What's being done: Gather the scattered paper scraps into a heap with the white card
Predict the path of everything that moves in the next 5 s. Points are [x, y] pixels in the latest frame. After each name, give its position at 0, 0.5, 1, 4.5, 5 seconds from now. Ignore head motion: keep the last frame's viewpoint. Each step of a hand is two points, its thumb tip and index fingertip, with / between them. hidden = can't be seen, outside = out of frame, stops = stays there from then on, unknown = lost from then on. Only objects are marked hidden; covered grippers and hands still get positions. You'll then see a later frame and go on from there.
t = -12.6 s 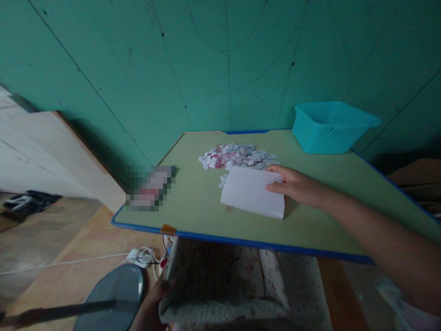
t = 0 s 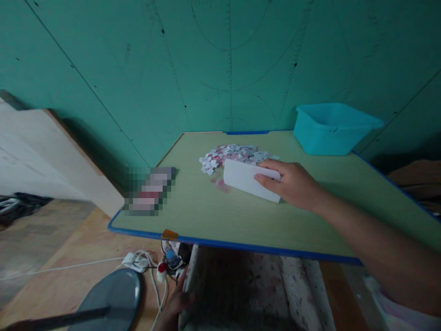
white card: [252, 180] [250, 181] [250, 182] [262, 172] [248, 181]
right hand: [259, 177]/[255, 174] [258, 180]/[254, 176] [256, 174]/[254, 172] [274, 172]/[268, 167] [260, 181]/[255, 174]

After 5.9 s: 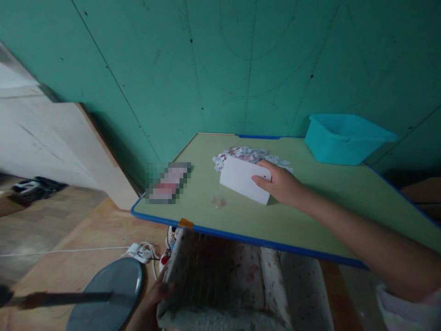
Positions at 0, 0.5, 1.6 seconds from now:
white card: [245, 179] [230, 177] [218, 199]
right hand: [254, 178]/[251, 168] [239, 173]/[236, 165] [229, 194]/[229, 191]

